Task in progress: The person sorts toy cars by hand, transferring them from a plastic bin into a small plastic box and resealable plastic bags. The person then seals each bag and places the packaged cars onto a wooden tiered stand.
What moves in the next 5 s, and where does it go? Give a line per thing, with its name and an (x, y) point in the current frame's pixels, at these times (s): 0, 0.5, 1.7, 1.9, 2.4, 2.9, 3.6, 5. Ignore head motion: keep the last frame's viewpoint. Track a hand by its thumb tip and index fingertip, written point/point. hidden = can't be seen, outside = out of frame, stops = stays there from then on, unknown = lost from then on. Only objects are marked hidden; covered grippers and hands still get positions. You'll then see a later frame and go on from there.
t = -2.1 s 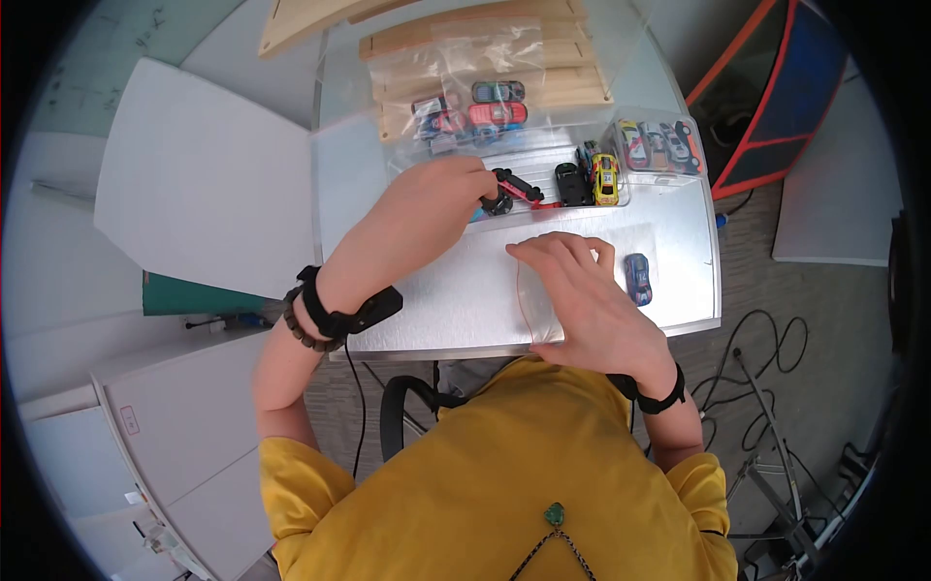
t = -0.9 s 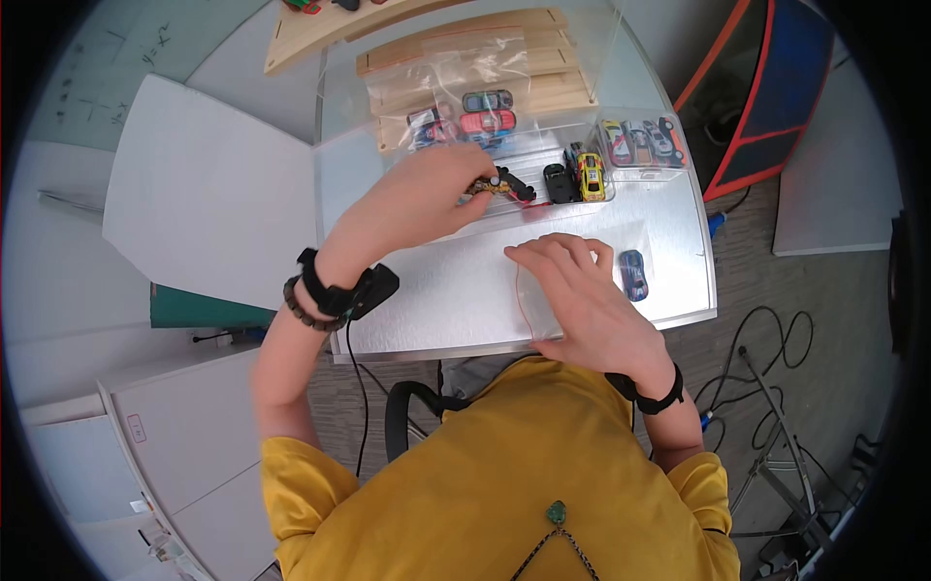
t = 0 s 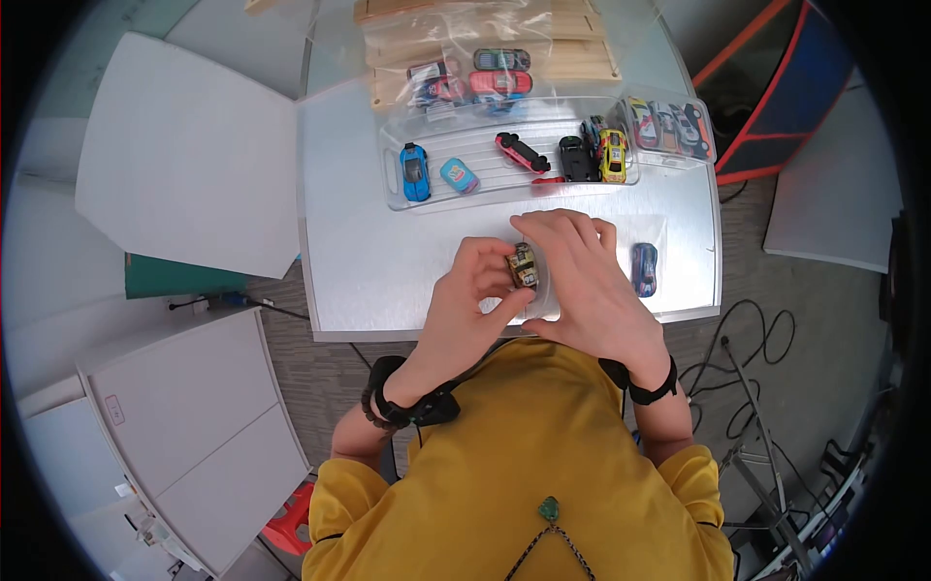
olive and yellow toy car: (524, 266) hidden (563, 278) (576, 271) (608, 278) (625, 269) stops
left hand: (527, 297)/(510, 251) (522, 290)/(529, 267) (518, 329)/(552, 298) (534, 352)/(570, 292) (559, 367)/(602, 299) (570, 374)/(616, 297) (560, 368)/(606, 294) (564, 367)/(610, 296)
right hand: (538, 317)/(519, 221) (537, 317)/(514, 225) (665, 265)/(668, 231) (663, 266)/(664, 230) (667, 269)/(664, 234) (689, 288)/(687, 258) (682, 457)/(648, 501) (707, 346)/(713, 295)

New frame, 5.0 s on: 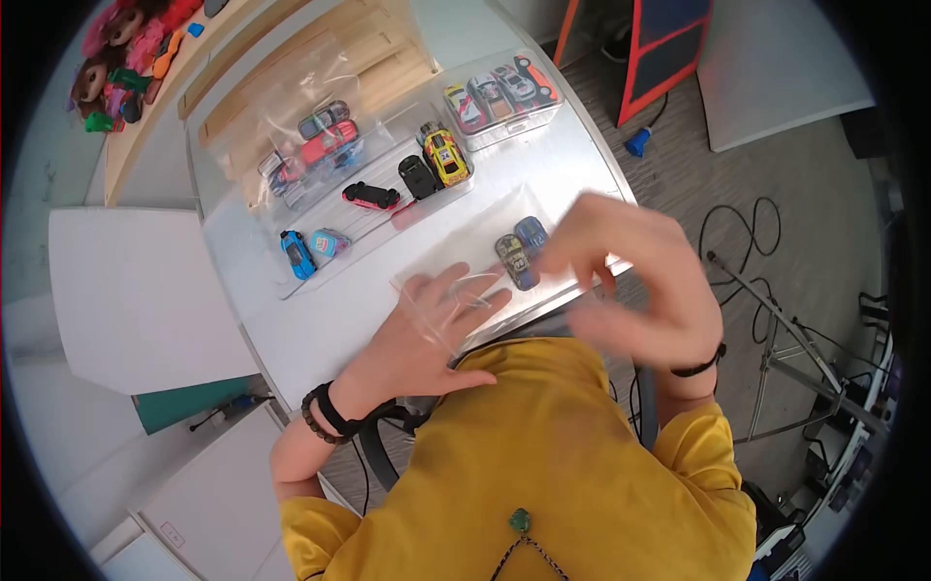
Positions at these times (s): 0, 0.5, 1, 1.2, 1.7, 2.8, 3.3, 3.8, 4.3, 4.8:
red toy car with black windows: (371, 196) (371, 196) (371, 196) (371, 196) (371, 196) (371, 196) (371, 196) (371, 196) (379, 189) (352, 178)
clear resealable plastic bag: (474, 267) (478, 265) (484, 264) (479, 268) (461, 283) (442, 285) (448, 277) (440, 283) (449, 285) (451, 282)
left hand: (492, 377)/(506, 293) (489, 377)/(514, 301) (489, 369)/(512, 300) (475, 362)/(497, 307) (454, 362)/(471, 322) (420, 369)/(418, 345) (426, 364)/(427, 348) (362, 334)/(355, 324) (350, 234)/(377, 211) (340, 221)/(354, 203)
right hand: (568, 331)/(548, 272) (555, 266)/(537, 202) (571, 204)/(571, 215) (577, 195)/(598, 232) (528, 287)/(532, 206) (474, 354)/(397, 278) (432, 351)/(343, 289) (433, 353)/(350, 283) (437, 355)/(355, 293) (436, 355)/(354, 291)

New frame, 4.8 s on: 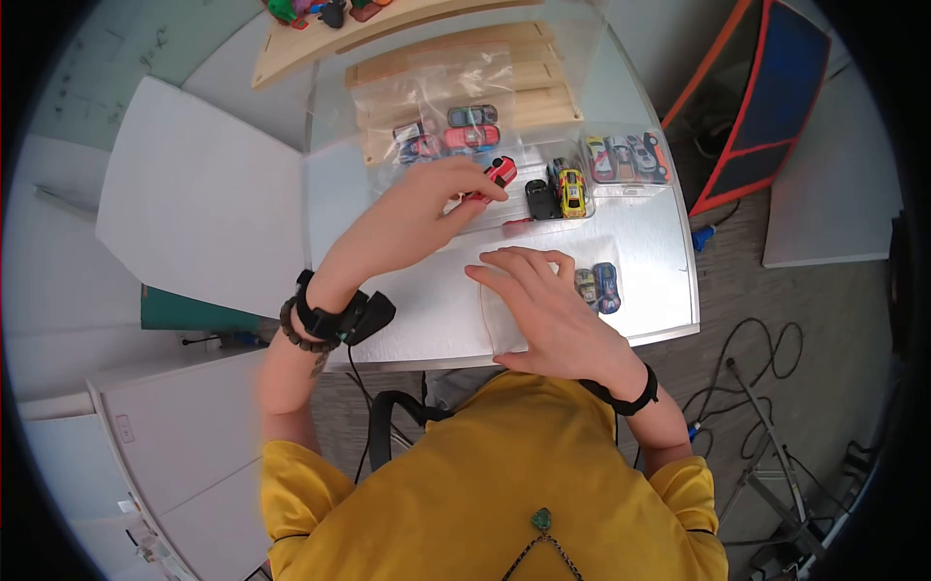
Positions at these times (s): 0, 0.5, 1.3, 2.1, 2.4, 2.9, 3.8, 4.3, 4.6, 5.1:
red toy car with black windows: (493, 177) (436, 290) (441, 293) (383, 284) (400, 288) (428, 306) (478, 313) (504, 317) (517, 304) (548, 296)
clear resealable plastic bag: (550, 295) (533, 291) (523, 290) (523, 290) (522, 291) (528, 291) (540, 291) (553, 286) stops
left hand: (477, 208)/(493, 199) (439, 313)/(423, 258) (444, 320)/(432, 267) (398, 301)/(371, 273) (417, 302)/(391, 277) (445, 327)/(391, 275) (483, 339)/(478, 297) (493, 336)/(500, 302) (490, 333)/(494, 309) (511, 369)/(536, 320)
right hand: (506, 355)/(471, 271) (500, 345)/(467, 260) (498, 343)/(464, 258) (501, 340)/(465, 256) (499, 340)/(464, 257) (502, 342)/(469, 258) (491, 344)/(459, 264) (509, 353)/(487, 262) (628, 288)/(633, 259) (631, 279)/(630, 256)

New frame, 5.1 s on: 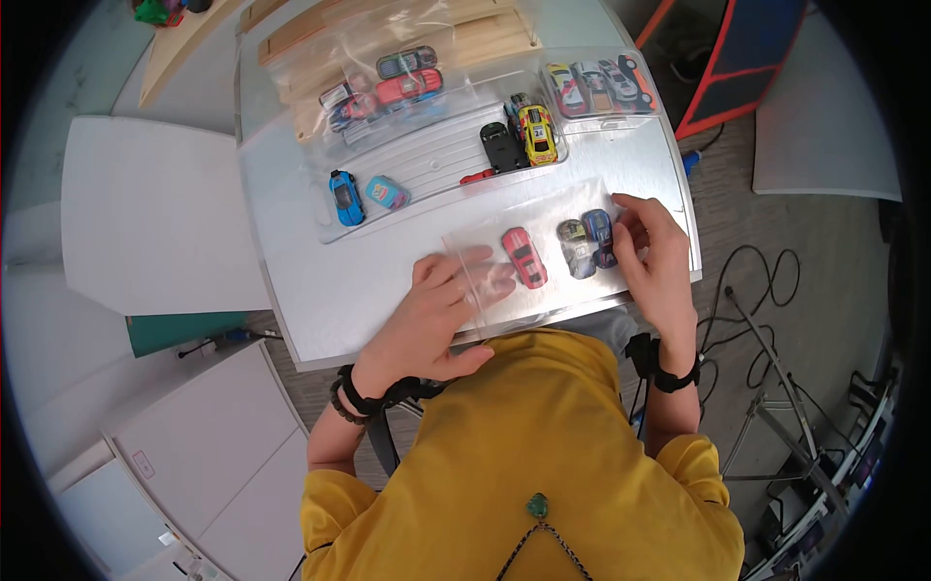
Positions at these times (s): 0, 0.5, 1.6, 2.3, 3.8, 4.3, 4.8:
olive and yellow toy car: (576, 248) (576, 248) (531, 261) hidden hidden hidden hidden
red toy car with black windows: (524, 257) (527, 254) (504, 260) hidden hidden hidden hidden
dark blue toy car: (599, 238) (599, 238) (557, 260) hidden hidden hidden hidden
clear resealable plastic bag: (534, 253) (530, 254) (486, 255) (470, 237) (471, 306) (471, 338) (479, 352)
left hand: (492, 347)/(513, 289) (512, 336)/(520, 265) (447, 318)/(439, 310) (455, 284)/(438, 230) (465, 317)/(457, 300) (469, 352)/(464, 348) (478, 365)/(469, 368)
right hand: (620, 227)/(616, 200) (613, 226)/(610, 202) (602, 227)/(597, 201) (488, 266)/(491, 248) (483, 316)/(480, 294) (489, 352)/(479, 346) (492, 365)/(484, 366)

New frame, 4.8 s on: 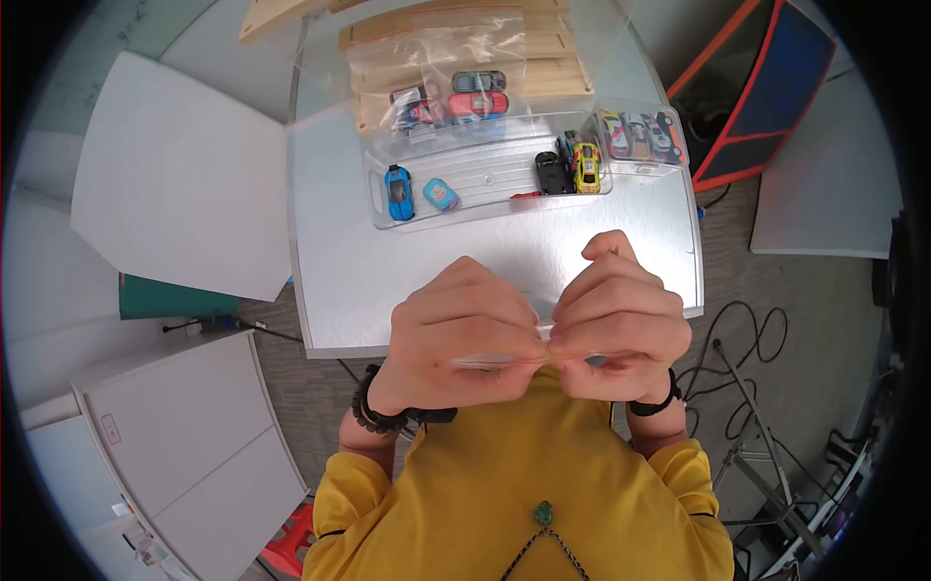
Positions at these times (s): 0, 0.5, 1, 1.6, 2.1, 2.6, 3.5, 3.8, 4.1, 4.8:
red toy car with black windows: hidden hidden (532, 322) hidden hidden hidden hidden hidden (541, 158) (542, 90)
clear resealable plastic bag: (544, 334) (537, 334) (515, 332) (534, 321) (525, 322) (511, 319) (524, 314) (522, 317) (556, 134) (529, 63)
left hand: (533, 351)/(538, 345) (515, 344)/(522, 343) (460, 338)/(463, 343) (515, 342)/(517, 321) (527, 349)/(528, 331) (502, 349)/(480, 326) (463, 355)/(443, 336) (455, 346)/(439, 326) (424, 290)/(418, 277) (426, 285)/(424, 276)
right hand: (550, 349)/(555, 342) (557, 354)/(563, 349) (563, 351)/(570, 345) (549, 331)/(556, 321) (540, 344)/(544, 336) (557, 342)/(551, 329) (586, 335)/(600, 315) (559, 321)/(566, 300) (651, 89)/(655, 75) (584, 21)/(579, 19)

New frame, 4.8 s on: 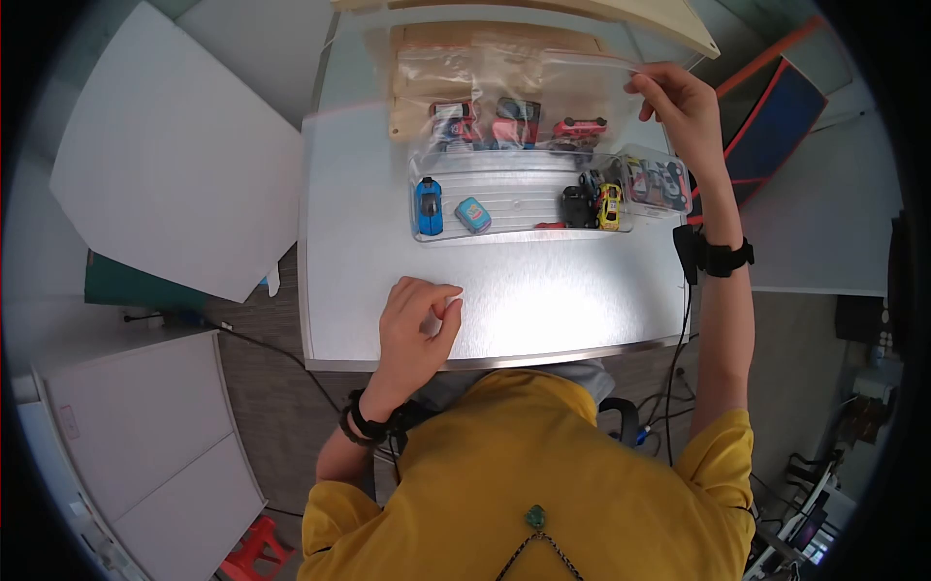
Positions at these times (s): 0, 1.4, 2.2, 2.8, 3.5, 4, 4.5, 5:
red toy car with black windows: (579, 129) (566, 110) stops
clear resealable plastic bag: (349, 180) (348, 173) (350, 167) (466, 356) (540, 320) (535, 315) (541, 327) (553, 373)
left hand: (452, 301)/(455, 293) (336, 135)/(339, 98) (330, 125)/(327, 113) (468, 380)/(469, 359) (562, 353)/(566, 351) (570, 361)/(562, 360) (587, 393)/(567, 382) (602, 433)/(589, 420)
right hand: (636, 78)/(630, 73) (580, 292)/(604, 311) (586, 287)/(611, 307) (544, 424)/(564, 405) (569, 364)/(602, 365) (575, 345)/(584, 364) (585, 374)/(588, 385) (601, 417)/(602, 417)

